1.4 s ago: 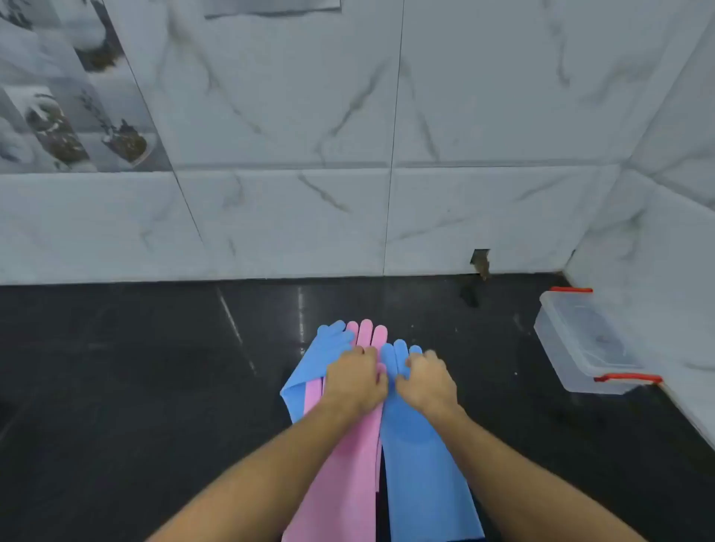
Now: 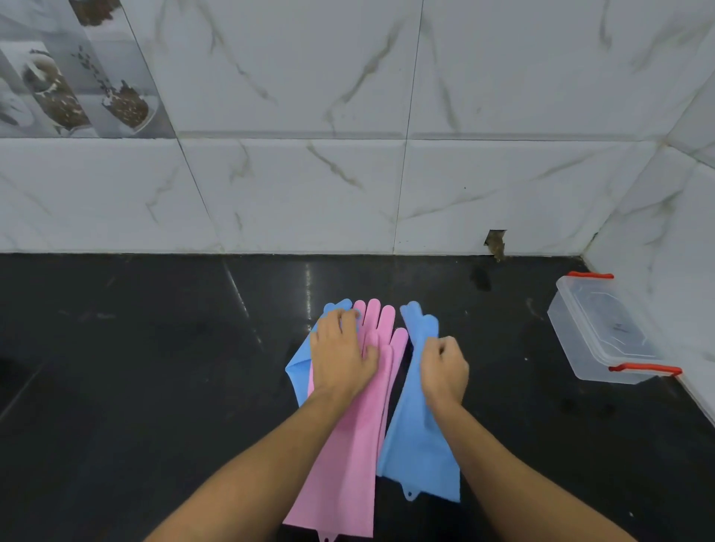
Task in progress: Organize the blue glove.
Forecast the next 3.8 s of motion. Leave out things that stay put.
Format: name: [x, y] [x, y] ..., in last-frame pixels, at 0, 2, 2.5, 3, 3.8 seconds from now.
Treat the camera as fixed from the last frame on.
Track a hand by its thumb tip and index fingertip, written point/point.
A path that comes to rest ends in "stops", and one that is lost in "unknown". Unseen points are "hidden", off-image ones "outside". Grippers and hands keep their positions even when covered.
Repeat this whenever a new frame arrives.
blue rubber glove: [419, 419] [548, 413] [548, 413] [548, 413] hidden
blue rubber glove: [304, 360] hidden hidden [476, 368] [482, 400]
pink rubber glove: [350, 430] [465, 395] stops
left hand: [371, 342]/[354, 320] [444, 328]/[442, 331] unknown

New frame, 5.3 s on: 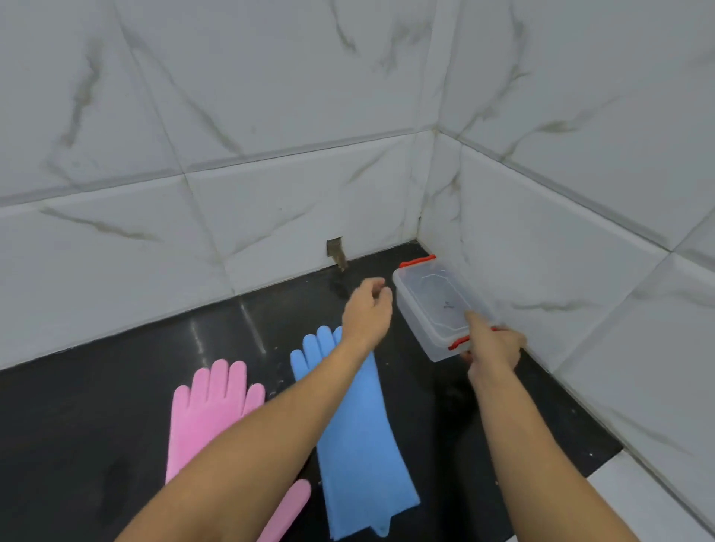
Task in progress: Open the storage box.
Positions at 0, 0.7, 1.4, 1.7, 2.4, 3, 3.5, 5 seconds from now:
clear plastic box lid: [439, 300] [439, 300] [439, 300] [456, 311] [452, 308] [451, 307] [454, 298] [475, 441]
clear storage box with red latches: [436, 313] [436, 309] [451, 318] stops
left hand: [385, 291]/[382, 281] [408, 259]/[407, 275] [408, 252]/[406, 270] [425, 272]/[417, 277] [420, 279]/[403, 285] [428, 282]/[407, 281] [433, 271]/[413, 275] [394, 381]/[421, 380]
right hand: [462, 311]/[495, 325] [472, 328]/[480, 329] [503, 344]/[513, 344] [486, 340]/[500, 338] [481, 342]/[490, 344] [469, 347]/[478, 351] [477, 338]/[481, 339] [539, 504]/[524, 492]

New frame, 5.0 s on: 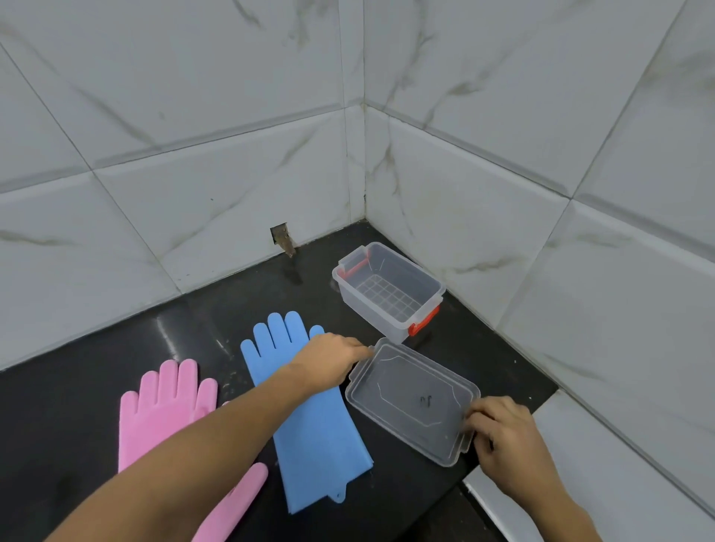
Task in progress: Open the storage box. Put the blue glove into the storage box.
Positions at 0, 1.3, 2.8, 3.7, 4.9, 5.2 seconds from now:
blue rubber glove: hidden [315, 417] [314, 443] [351, 319] [394, 274] [389, 275]
blue rubber glove: [309, 419] [317, 409] [315, 434] [347, 314] [390, 264] [387, 260]
left hand: [344, 357]/[371, 352] [272, 338]/[259, 333] [259, 455]/[272, 447] [337, 295]/[327, 283] [378, 248]/[374, 235] [377, 243]/[364, 228]
right hand: [483, 448]/[468, 441] [317, 359]/[323, 345] [356, 419]/[341, 415] [358, 313]/[357, 301] [413, 261]/[408, 258] [400, 257]/[411, 246]

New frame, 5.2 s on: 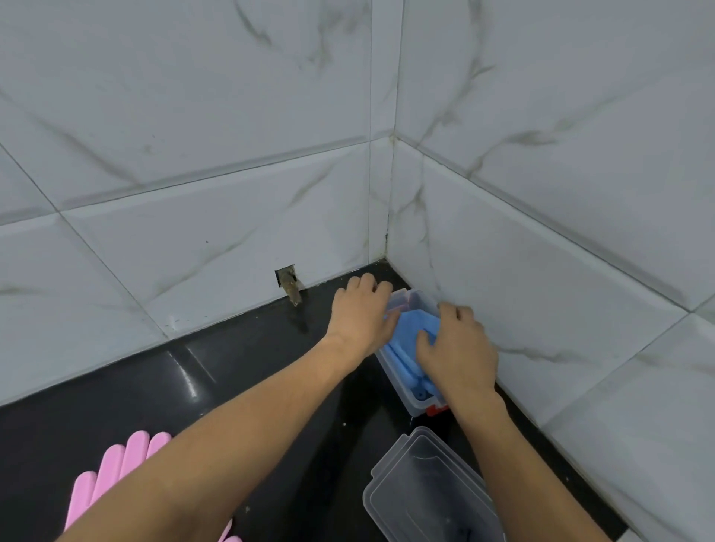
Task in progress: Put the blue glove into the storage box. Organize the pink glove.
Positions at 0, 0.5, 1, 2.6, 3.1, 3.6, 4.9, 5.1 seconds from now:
blue rubber glove: [411, 344] [403, 338] [400, 371] stops
pink rubber glove: outside outside outside outside [164, 451] [258, 505] outside outside
pink rubber glove: [112, 472] [112, 472] [112, 472] [112, 472] [112, 472] [112, 472] outside [140, 503]
left hand: [398, 307]/[384, 285] [378, 315]/[361, 317] [305, 309]/[297, 306] unknown
right hand: [426, 330]/[441, 315] [404, 369]/[406, 364] [385, 329]/[385, 331] [195, 519]/[187, 498] [152, 410]/[141, 401] [227, 419]/[250, 393] [64, 495]/[65, 508] [16, 432]/[34, 435]

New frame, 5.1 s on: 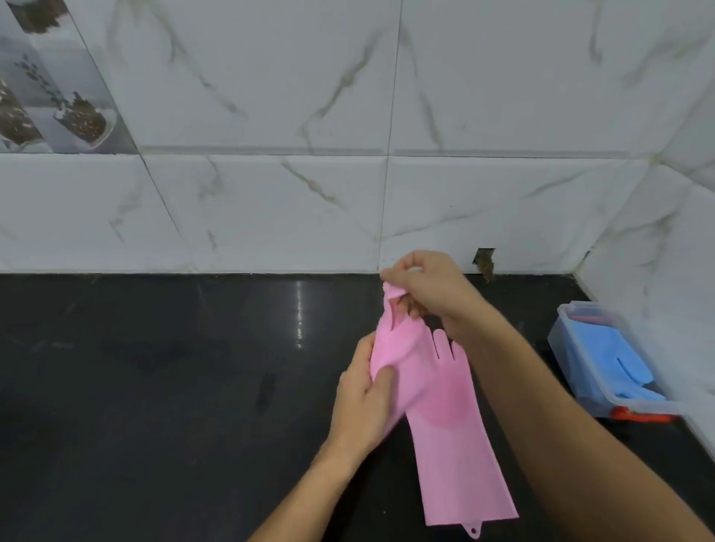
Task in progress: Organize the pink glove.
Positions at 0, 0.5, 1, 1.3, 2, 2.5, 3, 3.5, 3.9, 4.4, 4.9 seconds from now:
pink rubber glove: [458, 436] [458, 436] [458, 436] [458, 436] [458, 436] [458, 436] [458, 436] [462, 458] [447, 409] [447, 380] [509, 354]
pink rubber glove: [400, 358] [450, 419] [449, 391] [450, 397] [456, 424] [454, 430] [454, 441] [449, 434] [438, 397] [435, 382] [485, 362]
left hand: [385, 367]/[397, 330] [427, 403]/[440, 392] [427, 374]/[433, 356] [420, 402]/[433, 378] [434, 447]/[427, 425] [415, 409]/[413, 429] [428, 438]/[432, 392] [394, 516]/[424, 481] [450, 426]/[460, 429] [428, 413]/[417, 399] [511, 356]/[505, 362]
right hand: [384, 275]/[388, 281] [449, 390]/[465, 375] [456, 356]/[460, 357] [453, 384]/[454, 378] [487, 462]/[479, 449] [486, 475]/[475, 465] [481, 481]/[479, 437] [495, 500]/[497, 503] [475, 407]/[456, 419] [448, 411]/[447, 400] [482, 366]/[509, 353]

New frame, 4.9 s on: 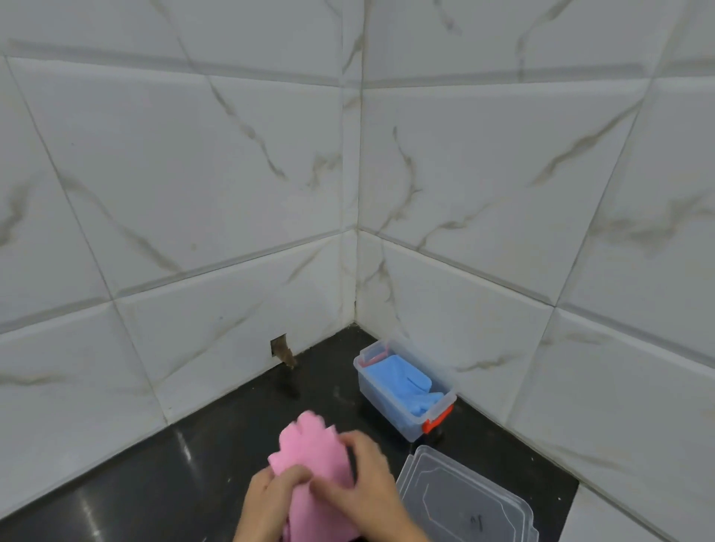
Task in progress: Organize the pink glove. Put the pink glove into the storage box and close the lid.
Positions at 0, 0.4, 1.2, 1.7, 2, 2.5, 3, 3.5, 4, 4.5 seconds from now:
pink rubber glove: [313, 472] [404, 407] [408, 378] [410, 380] [411, 382] [414, 385] [414, 385] hidden hidden hidden
pink rubber glove: [313, 467] [402, 412] [405, 385] stops
clear plastic box lid: [467, 508] [467, 508] [467, 508] [467, 508] [467, 508] [460, 504] [460, 508] [406, 388] stops
left hand: [329, 447]/[329, 453] [377, 405]/[377, 397] [395, 372]/[367, 332] unknown
right hand: [308, 481]/[329, 441] [419, 379]/[416, 375] [418, 361]/[416, 359] unknown

